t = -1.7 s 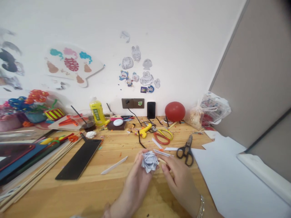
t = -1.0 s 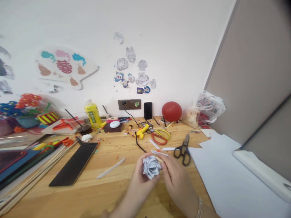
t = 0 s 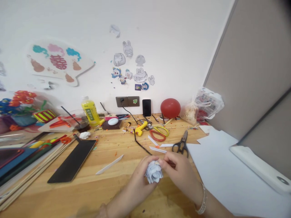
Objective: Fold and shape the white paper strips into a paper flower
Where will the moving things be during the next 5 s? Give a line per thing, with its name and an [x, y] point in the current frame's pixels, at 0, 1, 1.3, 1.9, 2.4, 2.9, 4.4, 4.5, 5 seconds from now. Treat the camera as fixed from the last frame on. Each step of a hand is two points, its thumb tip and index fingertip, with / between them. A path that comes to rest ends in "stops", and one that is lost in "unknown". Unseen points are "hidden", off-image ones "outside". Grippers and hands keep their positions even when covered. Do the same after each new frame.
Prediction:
white paper flower: [154, 172] [154, 171] [154, 171] [156, 172] [149, 165] [151, 169] stops
short wooden stick: [159, 163] [175, 162] [172, 161] [166, 158] [161, 156] hidden [160, 162] stops
left hand: [155, 178]/[158, 160] [154, 178]/[158, 158] [154, 178]/[158, 158] [154, 179]/[158, 158] [154, 170]/[148, 155] [152, 173]/[151, 156] [149, 174]/[151, 156] [149, 173]/[151, 156] [149, 175]/[152, 158]
right hand: [160, 159]/[167, 170] [160, 162]/[164, 171] [160, 160]/[163, 171] [161, 158]/[164, 173] [160, 160]/[155, 155] [161, 160]/[165, 172] [158, 162]/[162, 172] [158, 162]/[162, 172] [157, 159]/[167, 179]

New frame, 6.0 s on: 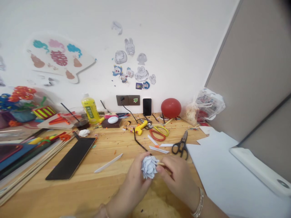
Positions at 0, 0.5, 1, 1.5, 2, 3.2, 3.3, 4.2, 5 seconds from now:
white paper flower: [150, 167] [150, 167] [151, 167] [150, 167] [151, 170] [150, 167] [150, 167] [149, 160] [151, 160]
short wooden stick: [162, 164] [159, 163] [160, 163] [157, 162] hidden hidden hidden [163, 155] [163, 159]
left hand: [147, 173]/[149, 154] [147, 172]/[149, 154] [147, 172]/[150, 156] [146, 171]/[151, 155] [147, 175]/[151, 158] [146, 171]/[150, 156] [146, 172]/[150, 156] [156, 168]/[148, 153] [156, 167]/[158, 157]
right hand: [156, 166]/[164, 175] [157, 165]/[160, 172] [159, 166]/[160, 171] [157, 163]/[160, 173] [155, 162]/[167, 184] [155, 166]/[163, 182] [153, 165]/[165, 183] [167, 156]/[161, 152] [163, 166]/[155, 163]

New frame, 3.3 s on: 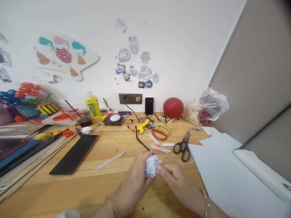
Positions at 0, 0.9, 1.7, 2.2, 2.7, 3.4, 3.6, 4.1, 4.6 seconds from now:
white paper flower: [152, 166] [151, 159] stops
short wooden stick: hidden [165, 154] [165, 158] [165, 160] [174, 160] [171, 161] [169, 161] [172, 160] [173, 159]
left hand: [148, 170]/[153, 155] [158, 167]/[150, 152] [158, 165]/[160, 156] [160, 166]/[160, 155] [160, 165]/[160, 157] [160, 165]/[159, 155] [160, 165]/[159, 154] stops
right hand: [156, 164]/[167, 182] [169, 155]/[163, 151] [166, 165]/[157, 161] [162, 161]/[160, 165] stops

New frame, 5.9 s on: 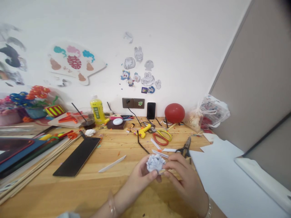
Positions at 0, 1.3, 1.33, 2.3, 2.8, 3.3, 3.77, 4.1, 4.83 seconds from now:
short wooden stick: [171, 168] [176, 164] [176, 164] [175, 164] [174, 164] [174, 164] [176, 166] stops
right hand: [167, 170]/[164, 171] [165, 169]/[161, 170] [165, 169]/[161, 170] [162, 166]/[160, 170] [162, 167]/[160, 170] [162, 167]/[161, 172] [165, 171]/[164, 178] [166, 175]/[160, 171] [166, 170]/[163, 171]

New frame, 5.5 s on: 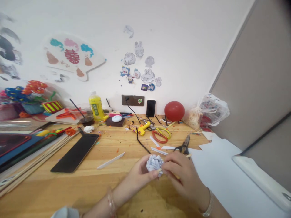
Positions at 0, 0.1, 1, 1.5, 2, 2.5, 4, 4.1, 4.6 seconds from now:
right hand: [166, 168]/[162, 173] [165, 168]/[163, 173] [160, 166]/[161, 172] [159, 164]/[159, 169] [159, 165]/[159, 170] [160, 167]/[159, 171] [165, 164]/[162, 164] [166, 163]/[161, 165] [165, 164]/[164, 167]

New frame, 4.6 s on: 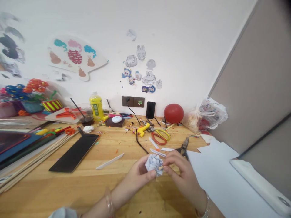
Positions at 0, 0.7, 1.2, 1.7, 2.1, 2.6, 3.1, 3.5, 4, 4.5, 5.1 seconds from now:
short wooden stick: [171, 163] [169, 172] [172, 164] [173, 164] [166, 172] [170, 173] [171, 170] [167, 174] [172, 173] [171, 172] [170, 171]
left hand: [156, 172]/[159, 157] [155, 171]/[159, 159] [158, 176]/[161, 161] [158, 176]/[162, 162] [159, 176]/[161, 161] [158, 177]/[161, 161] [158, 178]/[161, 163] stops
right hand: [165, 166]/[163, 169] [167, 173]/[166, 175] [165, 169]/[160, 168] [164, 171]/[159, 171] [163, 170]/[159, 173] [163, 175]/[161, 175] [167, 172]/[160, 171] [164, 173]/[160, 175] [161, 174]/[163, 177] [161, 171]/[160, 175] [162, 172]/[159, 176]

